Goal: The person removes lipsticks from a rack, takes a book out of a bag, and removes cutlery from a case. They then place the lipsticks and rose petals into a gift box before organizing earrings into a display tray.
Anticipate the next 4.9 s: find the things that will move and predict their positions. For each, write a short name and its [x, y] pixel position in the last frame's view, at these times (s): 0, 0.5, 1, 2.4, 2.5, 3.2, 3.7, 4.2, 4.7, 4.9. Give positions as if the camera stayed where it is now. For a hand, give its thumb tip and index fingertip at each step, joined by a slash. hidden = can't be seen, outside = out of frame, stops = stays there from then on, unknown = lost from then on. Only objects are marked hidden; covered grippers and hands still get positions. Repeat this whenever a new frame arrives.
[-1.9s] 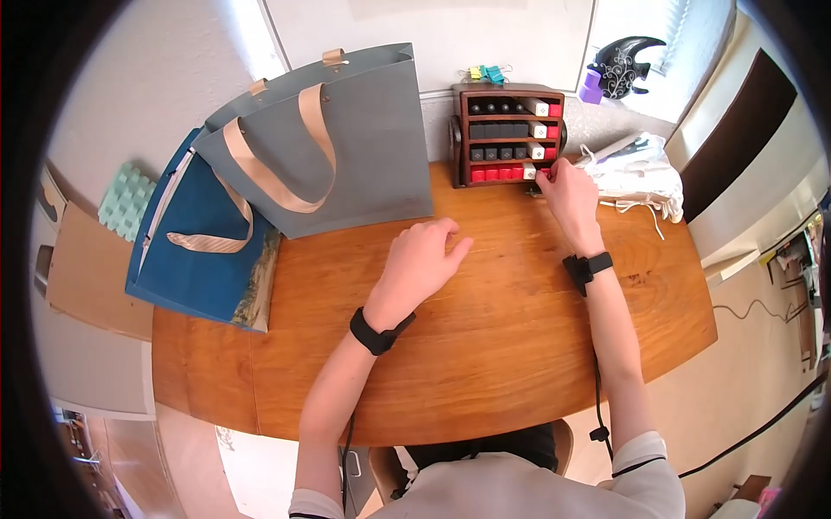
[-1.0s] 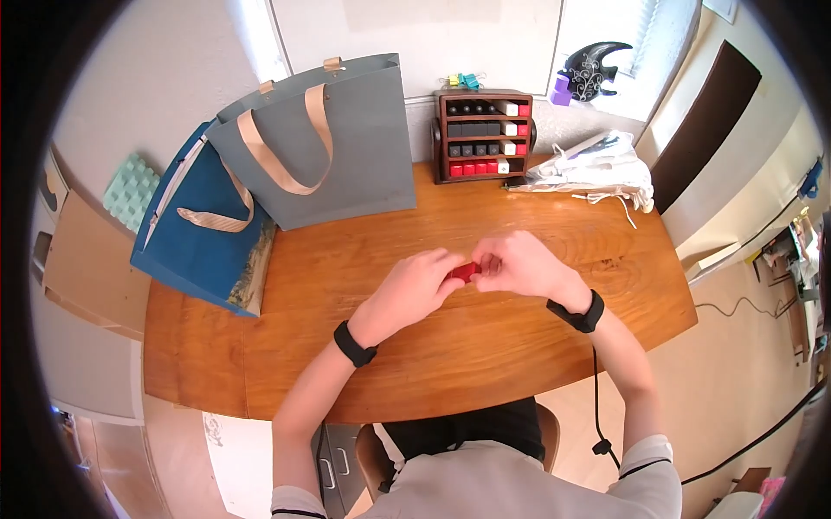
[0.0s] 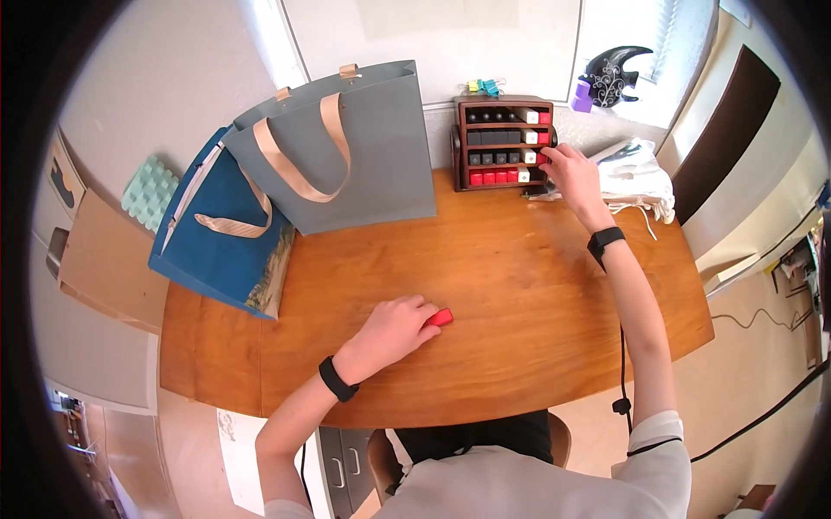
red lipstick: [541, 158] [554, 172] [448, 281] [427, 292] stops
red lipstick: [543, 138] [543, 138] [543, 138] [491, 254] [472, 262] [376, 279] [416, 277] [423, 278] stops
red lipstick: [544, 118] [544, 118] [544, 118] [544, 118] [544, 118] [544, 119] [545, 118] [550, 158] [413, 267] [395, 273]
left hand: [437, 329]/[433, 316] [449, 330]/[447, 313] [447, 295]/[442, 276] [472, 292]/[471, 246] [464, 288]/[463, 256] [368, 293]/[367, 277] [395, 286]/[403, 265] [390, 288]/[409, 262] [413, 281]/[410, 261] [393, 285]/[391, 267]
right hand: [544, 165]/[544, 153] [559, 183]/[563, 167] [466, 288]/[461, 267] [510, 262]/[506, 242] [489, 270]/[483, 248] [549, 131]/[549, 113] [549, 128]/[549, 112] [556, 174]/[558, 157] [456, 248]/[458, 211] [532, 130]/[540, 123]

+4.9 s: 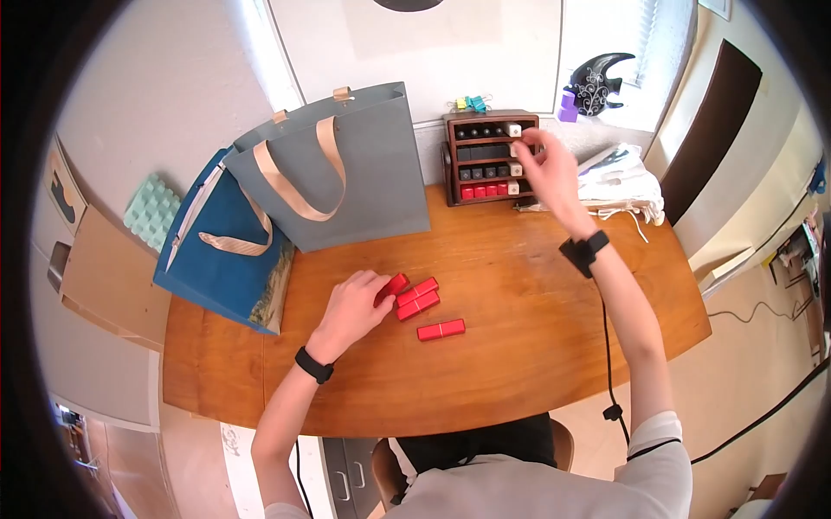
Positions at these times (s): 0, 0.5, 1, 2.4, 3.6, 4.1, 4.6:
red lipstick: [392, 287] [394, 283] [395, 285] [407, 282] stops
left hand: [390, 298]/[388, 282] [389, 296]/[388, 281] [389, 297]/[389, 284] [406, 306]/[408, 289] [412, 321]/[409, 290] stops
right hand: [517, 144]/[525, 136] [511, 129]/[523, 134] [523, 133]/[537, 134] [526, 152]/[538, 147] [510, 172]/[526, 175] [525, 170]/[541, 174] [523, 169]/[541, 173]

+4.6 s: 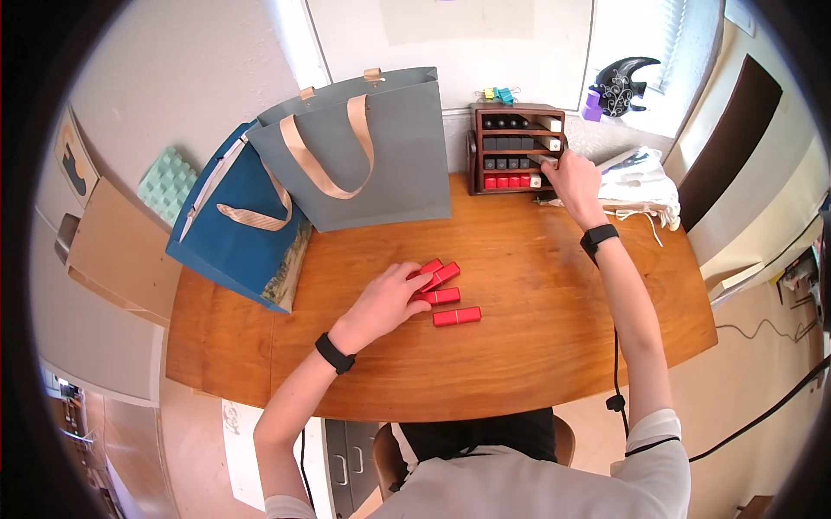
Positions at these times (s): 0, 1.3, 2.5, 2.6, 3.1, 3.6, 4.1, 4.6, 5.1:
red lipstick: [439, 297] [439, 297] [439, 297] [439, 297] [455, 294] [465, 300] stops
red lipstick: [441, 275] [442, 275] [449, 274] [450, 274] [460, 282] [469, 283] stops
red lipstick: [428, 269] [428, 268] [435, 267] [436, 267] [449, 270] [452, 276] stops
black square lipstick: [523, 162] [523, 162] [523, 162] [523, 162] [523, 162] [524, 162] [541, 167] [474, 256] [409, 278]
left hand: [427, 307]/[429, 276] [427, 304]/[431, 276] [435, 303]/[436, 276] [435, 303]/[436, 277] [444, 306]/[449, 275] [443, 302]/[438, 268] [445, 300]/[444, 280] [461, 269]/[458, 246] [411, 287]/[404, 273]
right hand: [546, 163]/[564, 169] [534, 176]/[561, 184] [540, 183]/[559, 184] [542, 184]/[562, 186] [539, 172]/[555, 178] [520, 160]/[533, 166] [532, 168]/[551, 171] [491, 264]/[486, 248] [511, 164]/[529, 169]

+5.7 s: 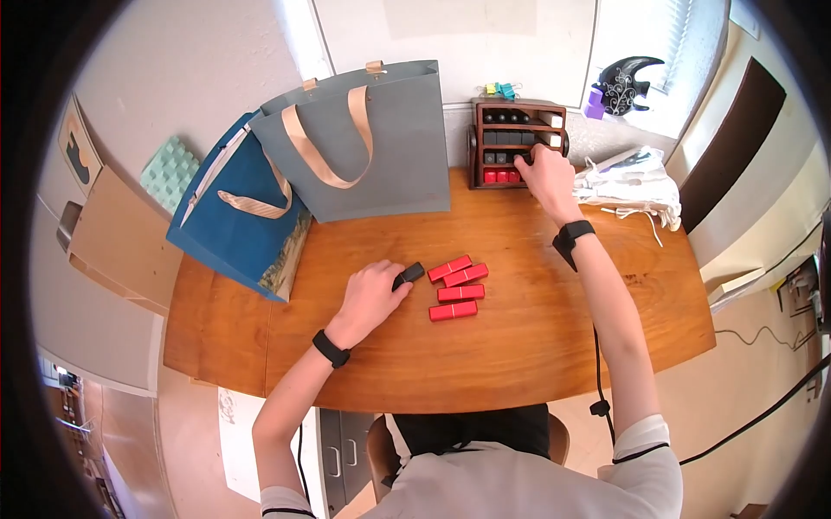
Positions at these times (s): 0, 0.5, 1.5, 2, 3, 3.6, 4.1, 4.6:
black square lipstick: [522, 157] [512, 218] [495, 269] [495, 269] [495, 269] [495, 269] [495, 269] [489, 272]
black square lipstick: [501, 157] [501, 157] [501, 157] [505, 158] [435, 252] [417, 342] [450, 332] [447, 332]
black square lipstick: [490, 157] [490, 157] [490, 157] [490, 157] [490, 157] [498, 157] [502, 229] [497, 262]
left hand: [406, 284]/[400, 275] [404, 291]/[405, 275] [437, 321]/[441, 304] [435, 324]/[432, 302] [435, 269]/[429, 246] [412, 354]/[412, 336] [440, 345]/[443, 326] [434, 344]/[418, 271]
right hand: [518, 159]/[536, 163] [521, 226]/[537, 223] [506, 166]/[526, 163] [499, 161]/[514, 160] [454, 257]/[458, 238] [484, 161]/[504, 161] [518, 238]/[523, 229] [488, 312]/[504, 253]

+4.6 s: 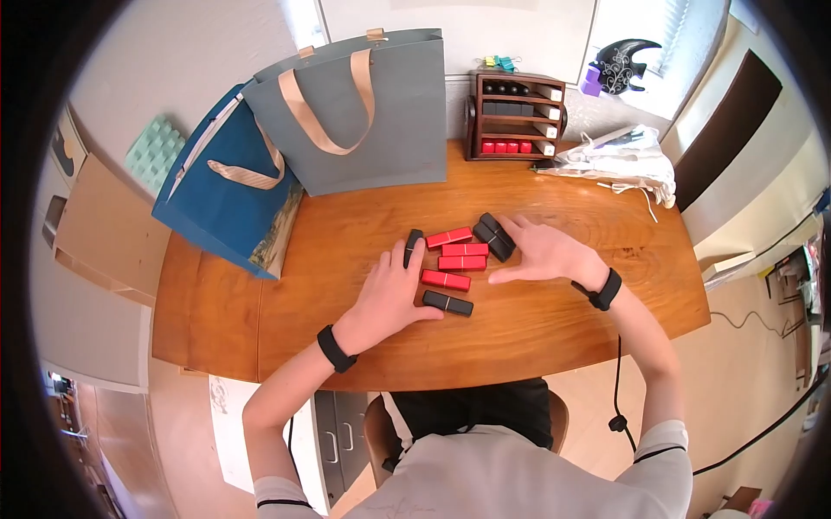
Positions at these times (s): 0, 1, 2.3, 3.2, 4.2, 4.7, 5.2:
red lipstick: [445, 279] [468, 282] stops
red lipstick: [449, 237] [430, 238] [450, 251] stops
black square lipstick: [413, 247] [441, 268] [418, 266] stops
black square lipstick: [491, 241] [466, 238] [455, 209] [444, 221] [444, 221] [483, 197] [472, 182]
black square lipstick: [448, 304] [465, 298] stops
black square lipstick: [499, 231] [474, 227] [461, 198] [459, 188] [417, 205] [434, 209] [460, 204]
left hand: [435, 316]/[418, 240] [456, 287]/[441, 251] [445, 199]/[431, 181] [448, 203]/[445, 190] [415, 212]/[408, 205] [434, 218]/[428, 211] [469, 192]/[465, 179]
right hand: [491, 281]/[505, 223] [483, 255]/[470, 222] [464, 216]/[462, 198] [462, 202]/[455, 186] [457, 229]/[449, 210] [497, 209]/[497, 194] [481, 198]/[480, 183]

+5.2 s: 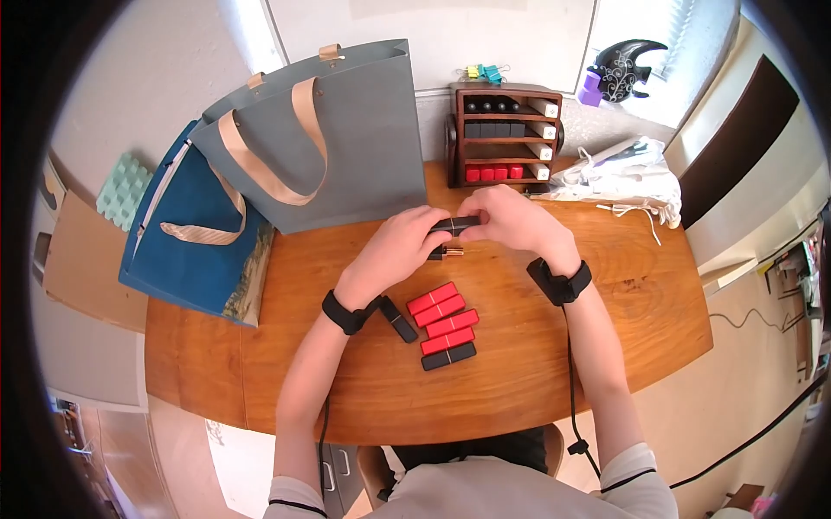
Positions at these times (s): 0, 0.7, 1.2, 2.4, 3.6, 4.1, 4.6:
black square lipstick: [397, 319] [397, 319] [397, 319] [397, 319] [422, 282] [416, 263] [449, 227]
black square lipstick: [453, 224] [421, 231] [437, 233] [452, 204] stops
black square lipstick: [443, 253] [443, 253] [440, 251] [453, 214] stops
left hand: [450, 237]/[446, 219] [416, 241]/[413, 225] [432, 238]/[436, 223] [442, 219]/[432, 210] [417, 299]/[414, 279] [417, 273]/[412, 260] [438, 237]/[436, 222]
right hand: [465, 239]/[464, 221] [489, 231]/[488, 212] [487, 230]/[484, 196] [493, 212]/[494, 191] [432, 298]/[427, 275] [496, 230]/[492, 210] [507, 277]/[494, 262]

